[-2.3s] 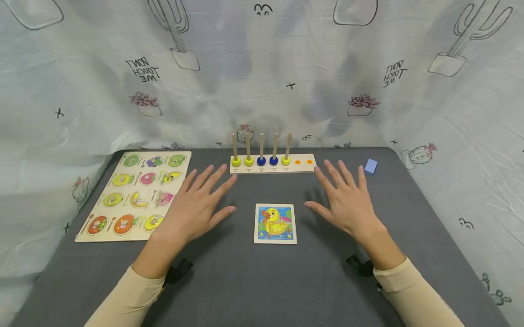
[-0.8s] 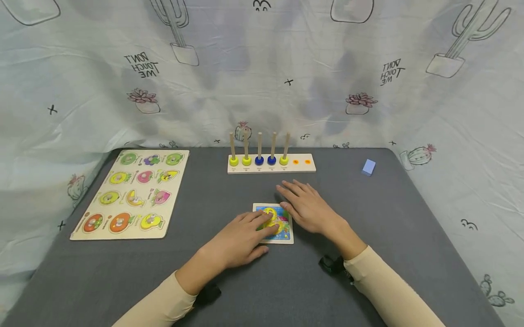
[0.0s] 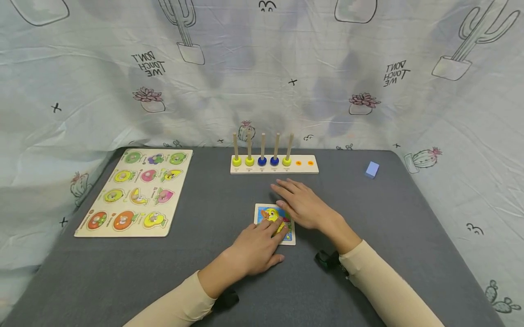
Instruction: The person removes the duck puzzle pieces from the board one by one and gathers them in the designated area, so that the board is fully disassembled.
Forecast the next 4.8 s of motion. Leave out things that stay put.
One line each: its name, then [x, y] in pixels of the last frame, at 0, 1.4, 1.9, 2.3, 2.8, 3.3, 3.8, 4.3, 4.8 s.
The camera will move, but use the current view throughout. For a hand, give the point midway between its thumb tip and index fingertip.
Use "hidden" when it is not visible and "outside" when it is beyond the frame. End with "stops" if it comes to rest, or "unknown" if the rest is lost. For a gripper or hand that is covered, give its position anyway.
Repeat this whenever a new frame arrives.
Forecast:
right hand: [272, 196] [261, 207] [260, 209] [262, 211] [263, 211] [266, 214] [260, 210] [259, 207] [260, 204]

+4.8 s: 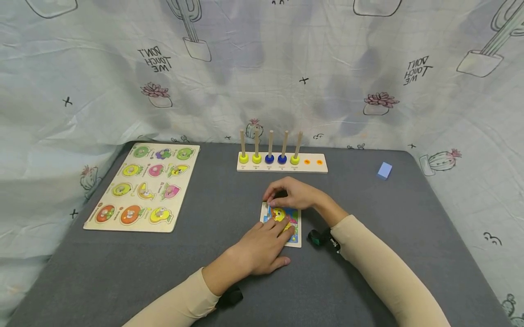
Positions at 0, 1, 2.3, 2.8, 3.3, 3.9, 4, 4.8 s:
blue puzzle piece with orange duck beak: [270, 206] [271, 199] [308, 193] [322, 199] [331, 206] stops
right hand: [264, 204] [269, 192] [302, 186] [316, 193] [325, 199] [325, 203] [325, 203] [325, 197]

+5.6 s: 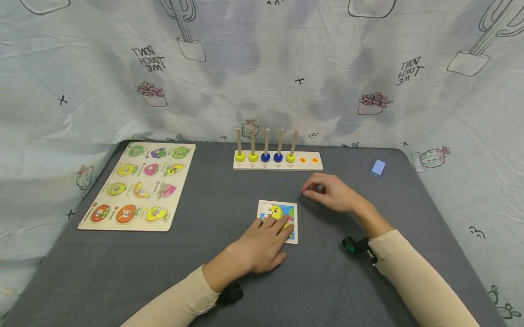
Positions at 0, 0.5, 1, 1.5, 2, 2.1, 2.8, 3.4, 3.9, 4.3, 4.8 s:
yellow duck head puzzle piece: [277, 210] [277, 210] [277, 210] [275, 210] [275, 209] [275, 209] [275, 211] [274, 209] [278, 200] [287, 200] [302, 200]
right hand: [302, 194] [286, 195] [273, 202] [268, 207] [267, 208] [267, 208] [266, 209] [268, 207] [273, 197] [281, 196] [296, 196]

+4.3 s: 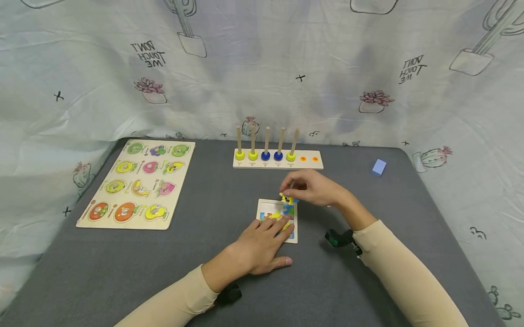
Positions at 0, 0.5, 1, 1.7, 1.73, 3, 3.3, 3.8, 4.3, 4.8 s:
yellow duck head puzzle piece: [287, 199] [303, 199] [322, 196] [340, 199] [341, 199] stops
right hand: [281, 194] [297, 195] [316, 192] [336, 194] [337, 194] [340, 199] [340, 197] [330, 197] [319, 197] [305, 195]

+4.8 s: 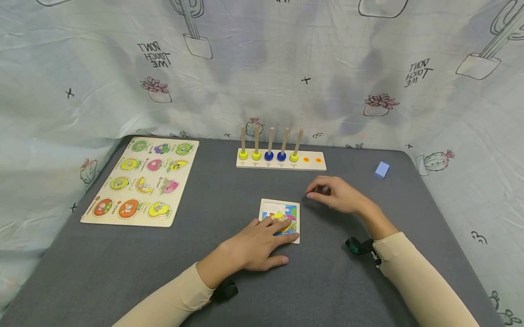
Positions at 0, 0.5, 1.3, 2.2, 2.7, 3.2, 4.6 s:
blue and green puzzle piece with pink tab: [291, 210] [291, 210] [290, 211] [291, 212] [291, 212] [291, 208] [303, 215]
right hand: [307, 196] [294, 199] [282, 206] [280, 209] [280, 209] [285, 209] [299, 208]

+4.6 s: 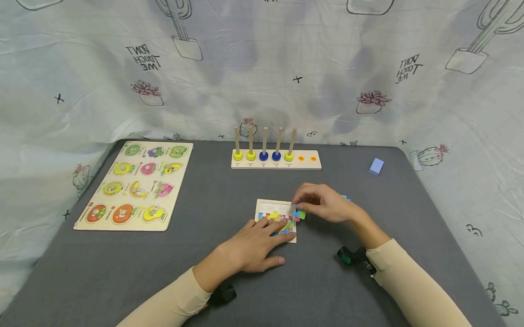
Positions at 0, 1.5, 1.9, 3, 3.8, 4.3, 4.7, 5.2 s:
blue and green puzzle piece with pink tab: [299, 214] [347, 205] [355, 202] stops
right hand: [295, 207] [344, 195] [353, 194] [355, 194] [356, 190] [335, 187] [316, 189] [290, 193]

